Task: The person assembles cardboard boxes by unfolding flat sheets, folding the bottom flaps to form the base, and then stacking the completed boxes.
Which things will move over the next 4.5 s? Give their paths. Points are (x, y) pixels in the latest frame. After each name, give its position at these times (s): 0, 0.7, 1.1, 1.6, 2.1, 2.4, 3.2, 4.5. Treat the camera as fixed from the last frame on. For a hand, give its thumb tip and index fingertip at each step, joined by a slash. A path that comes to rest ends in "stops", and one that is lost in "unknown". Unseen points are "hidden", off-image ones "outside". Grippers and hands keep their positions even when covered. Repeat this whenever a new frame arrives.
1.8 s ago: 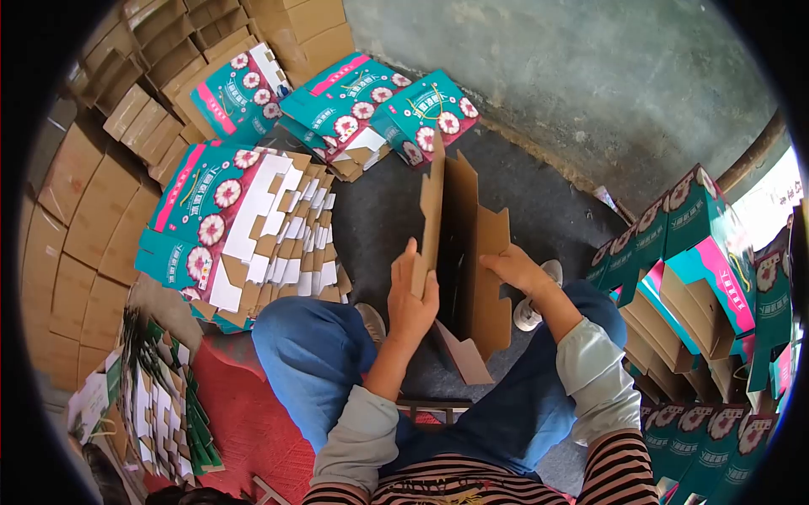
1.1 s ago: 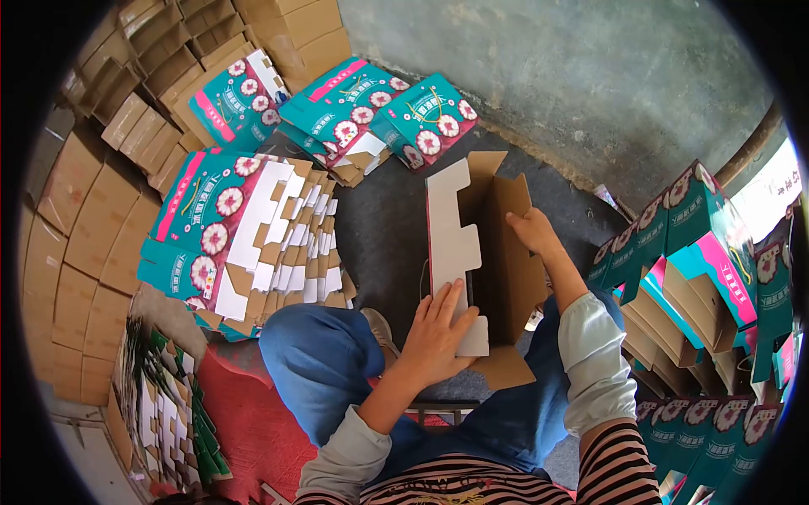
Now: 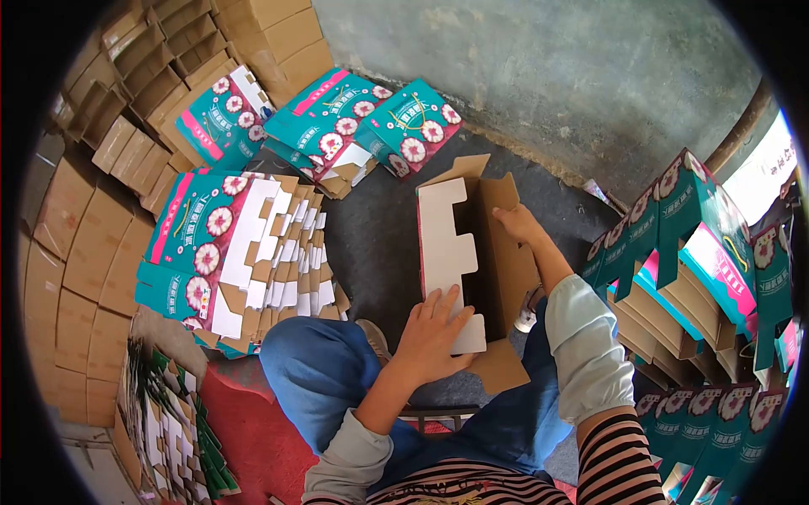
teal and pink cardboard gift box: (475, 268) (471, 260) (475, 263) (458, 275) (443, 268) stops
left hand: (472, 352)/(471, 309) (468, 338)/(454, 310) (506, 347)/(489, 320) (429, 352)/(439, 331) (421, 311)/(397, 286) (428, 311)/(403, 281) (423, 310)/(394, 285) (346, 283)/(381, 279)
right hand: (493, 208)/(497, 213) (491, 214)/(493, 223) (501, 220)/(500, 231) (548, 190)/(525, 212) (510, 225)/(511, 215) (490, 262)/(489, 211) (494, 249)/(501, 220) (513, 205)/(511, 219)

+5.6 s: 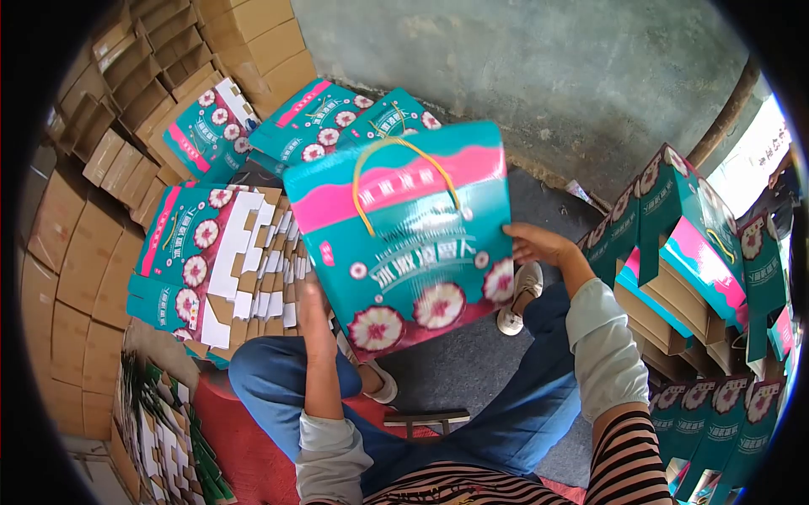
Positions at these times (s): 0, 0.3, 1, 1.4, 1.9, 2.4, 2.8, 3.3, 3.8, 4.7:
teal and pink cardboard gift box: (404, 240) (413, 237) (430, 269) (431, 280) (436, 293) (430, 292) (434, 292) (434, 294) (438, 294) (438, 301)
left hand: (308, 284)/(319, 270) (352, 298)/(339, 279) (347, 304)/(349, 300) (358, 311)/(353, 305) (365, 307)/(356, 297) (354, 280)/(345, 276) (397, 302)/(377, 292) (395, 312)/(382, 312) (388, 312)/(377, 315) (400, 332)/(390, 310)
right hand: (506, 225)/(501, 238) (526, 198)/(500, 224) (504, 242)/(499, 252) (499, 247)/(495, 263) (480, 258)/(489, 242) (475, 277)/(478, 249) (475, 275)/(478, 247) (486, 280)/(487, 279) (486, 223)/(498, 225) (488, 281)/(478, 246)

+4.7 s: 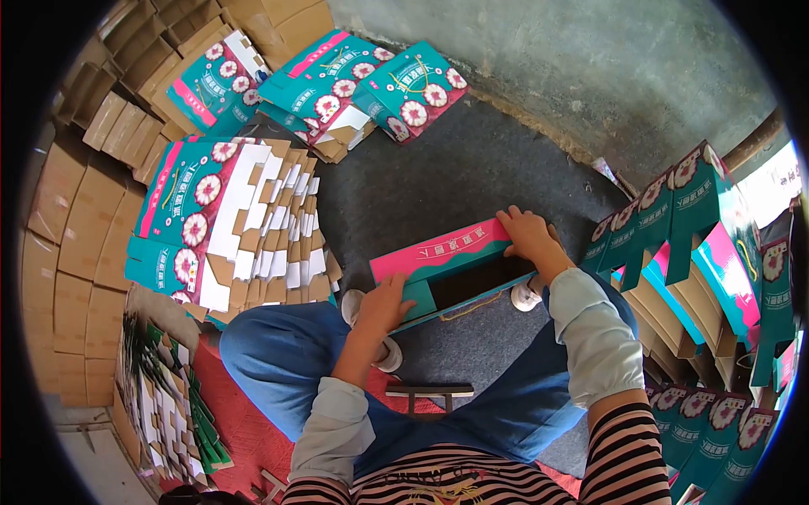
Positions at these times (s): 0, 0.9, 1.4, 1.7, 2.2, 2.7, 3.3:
teal and pink cardboard gift box: (455, 271) (452, 274) (455, 269) (449, 253) (753, 200) (764, 239) (743, 177)
left hand: (412, 302)/(402, 278) (398, 337)/(391, 304) (398, 289)/(386, 291) (387, 290)/(379, 284) (701, 227)/(697, 152) (719, 255)/(730, 206) (461, 339)/(465, 326)
right hand: (509, 255)/(502, 215) (517, 274)/(518, 260) (512, 252)/(520, 239) (513, 236)/(521, 208) (771, 310)/(783, 298) (754, 353)/(763, 357) (425, 309)/(419, 290)

